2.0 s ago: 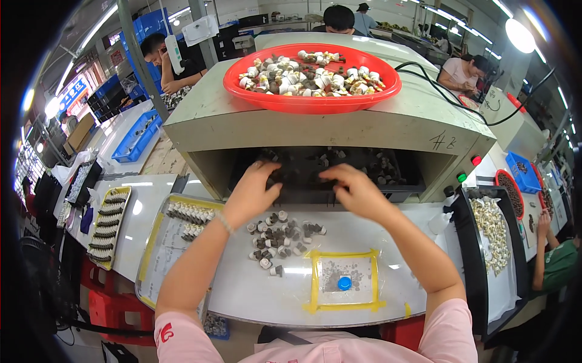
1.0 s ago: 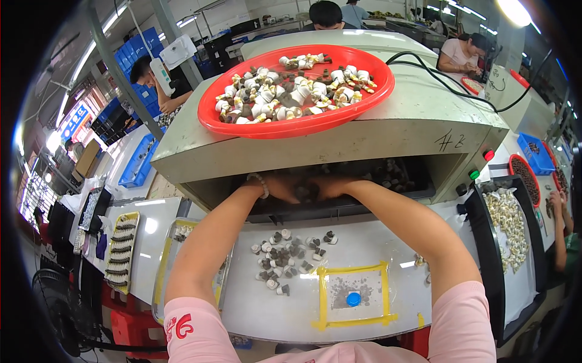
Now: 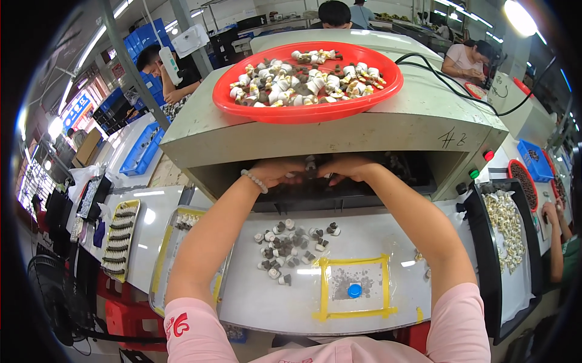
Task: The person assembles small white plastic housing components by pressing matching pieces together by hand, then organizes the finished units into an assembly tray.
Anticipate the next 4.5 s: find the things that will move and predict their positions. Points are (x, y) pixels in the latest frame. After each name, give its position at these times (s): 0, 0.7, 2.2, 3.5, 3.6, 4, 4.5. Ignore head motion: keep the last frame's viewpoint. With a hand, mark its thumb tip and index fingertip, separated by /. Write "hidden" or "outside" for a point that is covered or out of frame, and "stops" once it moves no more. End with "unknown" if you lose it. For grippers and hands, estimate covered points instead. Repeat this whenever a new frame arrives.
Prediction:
handful of white and brown housings: (311, 169) (278, 233) hidden hidden hidden hidden hidden
white and brown housing base: hidden hidden (325, 304) (340, 303) (340, 303) (344, 303) (346, 307)
white and gold top piece: hidden hidden (381, 287) (359, 288) (359, 289) (358, 294) (353, 305)
left hand: (306, 167)/(308, 161) (272, 239)/(269, 221) (315, 296)/(332, 299) (334, 307)/(336, 297) (335, 306)/(336, 296) (338, 309)/(340, 298) (340, 311)/(344, 302)
right hand: (315, 176)/(310, 161) (289, 246)/(283, 221) (385, 293)/(381, 283) (364, 294)/(361, 284) (364, 294)/(362, 283) (363, 299)/(359, 286) (357, 312)/(353, 299)

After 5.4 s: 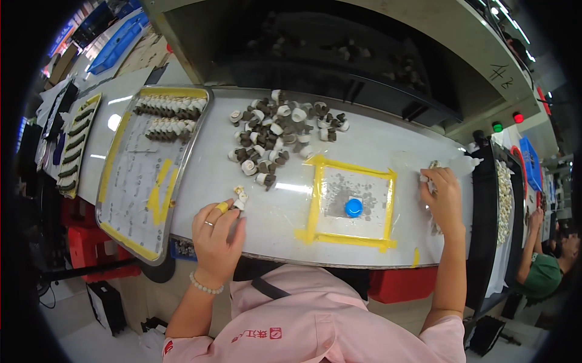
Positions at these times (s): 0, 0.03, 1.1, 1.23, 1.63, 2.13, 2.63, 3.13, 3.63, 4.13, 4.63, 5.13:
white and brown housing base: (238, 206) (237, 206) (245, 196) (245, 196) (245, 196) (245, 196) (245, 196) (247, 198) (260, 212) (252, 214) stops
white and gold top piece: (240, 193) (238, 193) (257, 188) (257, 188) (257, 188) (257, 188) (257, 188) (257, 189) (267, 201) (261, 202) stops
white and brown housing base: hidden hidden (314, 214) (323, 217) (336, 226) (337, 229) (280, 221) (265, 221) stops
white and gold top piece: (425, 179) (422, 180) (351, 201) (351, 204) (358, 217) (345, 229) (282, 211) (276, 213) stops
white and brown housing base: hidden hidden hidden hidden hidden hidden hidden (246, 168) (246, 168) (246, 168) (260, 204) (326, 243)
white and gold top piece: hidden hidden hidden hidden hidden hidden hidden (422, 184) (396, 203) (396, 210) (360, 210) (356, 207)
left hand: (237, 221)/(234, 212) (239, 221)/(234, 211) (309, 227)/(310, 206) (317, 230)/(320, 209) (325, 234)/(331, 217) (325, 235)/(332, 223) (272, 234)/(271, 223) (245, 209)/(245, 192) (278, 231)/(266, 213) (257, 194)/(236, 170) (262, 214)/(253, 191) (318, 258)/(323, 234)
right hand: (426, 185)/(422, 174) (423, 188)/(419, 177) (360, 214)/(352, 203) (360, 215)/(353, 204) (362, 224)/(358, 207) (348, 238)/(343, 222) (434, 185)/(440, 176) (425, 189)/(425, 178) (399, 210)/(399, 197) (397, 218)/(397, 206) (364, 220)/(363, 207) (360, 218)/(357, 204)

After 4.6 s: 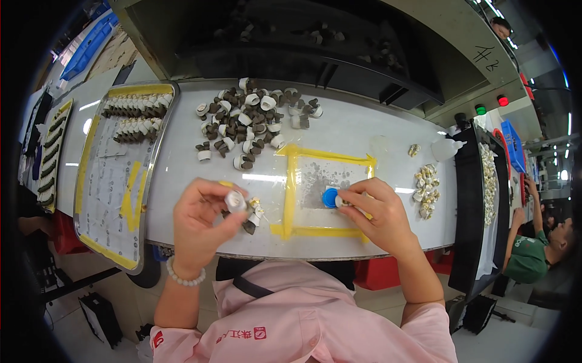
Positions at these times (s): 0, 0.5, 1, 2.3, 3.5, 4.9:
white and brown housing base: (226, 213) (226, 213) (226, 213) (226, 213) (241, 214) (227, 214)
white and brown housing base: (251, 223) (251, 223) (251, 223) (251, 223) (243, 223) (227, 228)
white and gold top piece: (256, 207) (256, 207) (256, 207) (256, 207) (252, 204) (235, 204)
white and brown housing base: (235, 201) (306, 238) (315, 231) (267, 229) (265, 229) (257, 225)
white and gold top piece: (341, 201) (336, 198) (331, 227) (257, 218) (268, 208) (257, 207)
white and gold top piece: (413, 150) (413, 150) (413, 150) (399, 159) stops
left hand: (238, 211)/(226, 188) (300, 254)/(303, 229) (302, 240)/(309, 219) (221, 221)/(219, 202) (243, 226)/(242, 198) (256, 235)/(249, 211)
right hand: (346, 210)/(344, 197) (341, 208)/(337, 195) (335, 238)/(330, 217) (399, 167)/(399, 152) (276, 232)/(268, 221) (272, 231)/(262, 213)

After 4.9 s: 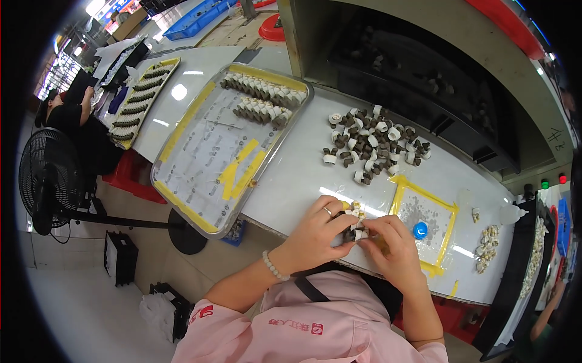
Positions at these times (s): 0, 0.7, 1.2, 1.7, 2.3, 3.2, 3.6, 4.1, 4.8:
white and brown housing base: (342, 216) (221, 105) hidden hidden hidden hidden hidden hidden hidden
white and gold top piece: (346, 207) (231, 100) hidden hidden hidden hidden hidden hidden hidden
white and brown housing base: (350, 227) (218, 107) hidden hidden hidden hidden hidden hidden hidden
white and gold top piece: (356, 210) (227, 101) hidden hidden hidden hidden hidden hidden hidden
white and brown housing base: (356, 234) (215, 108) hidden hidden hidden hidden hidden hidden hidden
white and brown housing base: hidden hidden hidden hidden (384, 235) (402, 243) (408, 242) (404, 246) (345, 213)
white and gold top piece: (476, 214) (476, 214) (476, 214) (476, 214) (481, 216) (427, 231) (426, 241) (412, 247) (350, 203)
left hand: (349, 243)/(355, 220) (233, 107)/(226, 101) (228, 103)/(222, 95) (312, 177)/(328, 162) (372, 248)/(377, 224) (384, 242)/(394, 232) (390, 244)/(399, 233) (388, 247)/(395, 236) (332, 215)/(332, 201)
right hand: (364, 244)/(365, 226) (365, 250)/(366, 231) (364, 252)/(365, 235) (471, 252)/(477, 242) (474, 220)/(477, 210) (426, 241)/(424, 227) (423, 251)/(425, 234) (408, 256)/(408, 240) (479, 258)/(482, 247)

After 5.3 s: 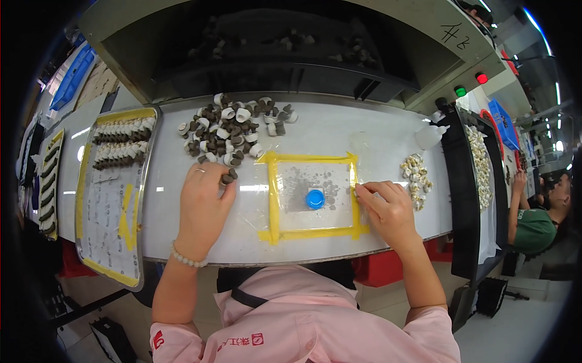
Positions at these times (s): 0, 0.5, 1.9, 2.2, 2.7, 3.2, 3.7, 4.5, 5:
white and brown housing base: (227, 177) (290, 225) (296, 228) (260, 238) (219, 223) stops
white and gold top piece: (359, 189) (327, 199) (305, 228) (266, 228) (228, 209) stops
white and brown housing base: hidden hidden hidden hidden hidden hidden (240, 164) (300, 223) (300, 226)
white and gold top piece: hidden hidden hidden hidden (396, 197) (359, 208) (345, 204) (325, 200) (310, 225)
left hand: (229, 187)/(225, 174) (281, 230)/(287, 214) (287, 232)/(291, 222) (259, 249)/(258, 241) (236, 231)/(219, 216) (230, 201)/(212, 178) (237, 175)/(236, 161) (289, 231)/(291, 213) (288, 232)/(293, 217)
right hand: (361, 200)/(360, 189) (333, 208)/(328, 193) (310, 240)/(302, 220) (398, 207)/(402, 198) (396, 207)/(392, 182) (355, 218)/(359, 206) (348, 212)/(344, 198) (328, 212)/(321, 195) (314, 237)/(307, 215)

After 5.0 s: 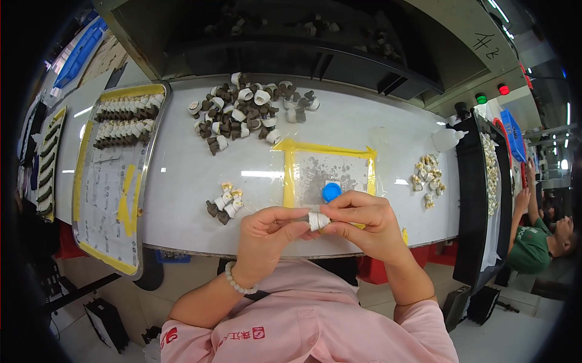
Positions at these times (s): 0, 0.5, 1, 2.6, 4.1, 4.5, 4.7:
white and brown housing base: (313, 221) (287, 236) (241, 216) stops
white and gold top piece: (324, 220) (295, 227) (249, 203) stops
white and brown housing base: hidden hidden hidden (315, 219) (292, 247) (292, 251) (305, 254)
white and gold top piece: hidden hidden (409, 203) (335, 193) (304, 236) (304, 243) (318, 247)
left hand: (300, 225)/(306, 210) (284, 249)/(286, 237) (240, 228)/(236, 221) (303, 229)/(307, 209) (286, 256)/(290, 258) (281, 259)/(286, 262) (294, 261)/(298, 268)
right hand: (327, 232)/(321, 209) (388, 211)/(391, 201) (407, 212)/(410, 199) (342, 200)/(336, 187) (398, 188)/(406, 177) (393, 211)/(402, 184) (331, 258)/(329, 224)

